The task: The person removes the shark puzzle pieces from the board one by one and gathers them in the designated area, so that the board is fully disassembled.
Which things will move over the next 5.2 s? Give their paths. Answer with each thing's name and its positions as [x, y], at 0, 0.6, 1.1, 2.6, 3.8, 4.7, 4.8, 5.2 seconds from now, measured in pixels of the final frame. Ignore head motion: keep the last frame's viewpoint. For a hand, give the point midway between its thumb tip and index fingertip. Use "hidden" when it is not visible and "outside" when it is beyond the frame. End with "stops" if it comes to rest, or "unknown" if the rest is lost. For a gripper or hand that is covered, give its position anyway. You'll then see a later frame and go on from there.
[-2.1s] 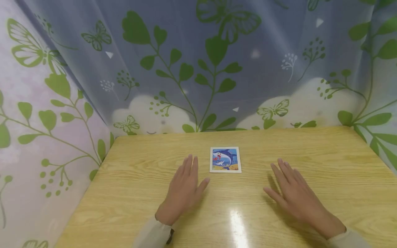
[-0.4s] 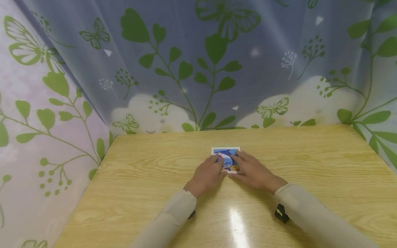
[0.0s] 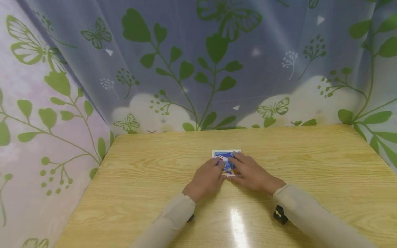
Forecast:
blue and white shark snout puzzle piece: [219, 155] [220, 160] [221, 162] [221, 162] [221, 162] [222, 162] [221, 162] [208, 158]
left hand: [224, 167] [225, 172] [221, 169] [219, 163] [219, 161] [217, 158] [216, 157] [204, 154]
right hand: [228, 165] [226, 170] stops

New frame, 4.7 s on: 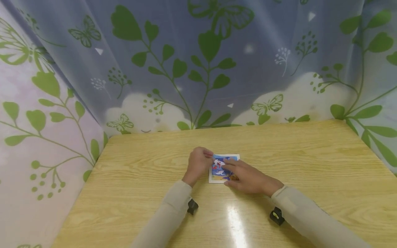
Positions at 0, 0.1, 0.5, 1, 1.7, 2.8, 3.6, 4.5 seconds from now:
blue and white shark snout puzzle piece: [217, 161] [217, 161] [204, 157] [192, 156] stops
left hand: [213, 156] [212, 156] [200, 153] [190, 153] [188, 155] [214, 165] [214, 166] [215, 163]

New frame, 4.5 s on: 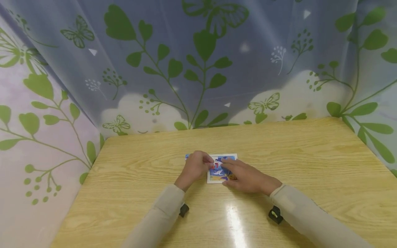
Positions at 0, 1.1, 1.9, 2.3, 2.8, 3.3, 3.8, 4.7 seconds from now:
red and blue shark mouth puzzle piece: [215, 166] [193, 171] [188, 169] [188, 167] [188, 167] hidden hidden hidden
left hand: [212, 163] [192, 166] [188, 163] [189, 162] [189, 162] [200, 166] [209, 170] [211, 172]

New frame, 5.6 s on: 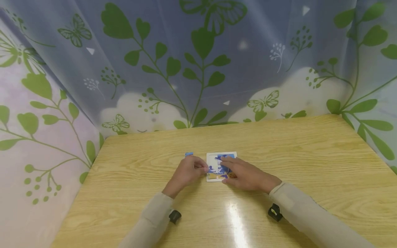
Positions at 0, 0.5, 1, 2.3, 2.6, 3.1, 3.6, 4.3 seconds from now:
white shark puzzle board: [222, 167] [222, 167] [222, 167] [222, 167] [223, 167] [228, 166] [233, 166] [233, 166]
blue and yellow corner puzzle piece: [212, 173] [198, 175] [187, 177] [187, 175] [187, 175] hidden hidden [187, 176]
dark blue shark back puzzle piece: [221, 156] [221, 156] [221, 156] [221, 156] [222, 157] [227, 157] [232, 157] [232, 157]
blue and white shark belly puzzle piece: [221, 167] [221, 167] [221, 167] [221, 167] [222, 164] [227, 165] [232, 166] [232, 166]
blue and yellow edge puzzle piece: [222, 174] [222, 174] [222, 174] [222, 174] [223, 175] [228, 174] [233, 174] [234, 174]
left hand: [207, 168] [195, 169] [185, 171] [185, 172] [187, 170] [201, 165] [218, 159] [225, 157]

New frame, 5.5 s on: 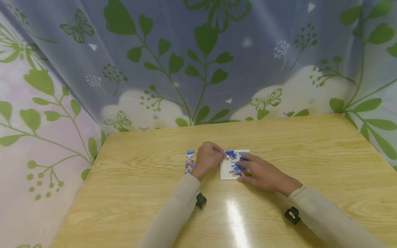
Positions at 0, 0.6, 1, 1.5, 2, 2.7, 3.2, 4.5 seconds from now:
dark blue shark back puzzle piece: [230, 154] [212, 154] [203, 155] stops
left hand: [223, 153] [205, 154] [197, 154] [197, 153] [199, 153] [221, 157] [228, 158] [229, 157]

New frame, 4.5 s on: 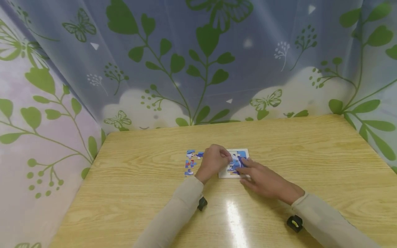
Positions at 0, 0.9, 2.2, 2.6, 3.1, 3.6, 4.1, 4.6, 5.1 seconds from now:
blue and white shark belly puzzle piece: [234, 163] [211, 163] [202, 165] stops
left hand: [230, 157] [207, 159] [199, 160] [207, 161] [223, 165] [229, 169] stops

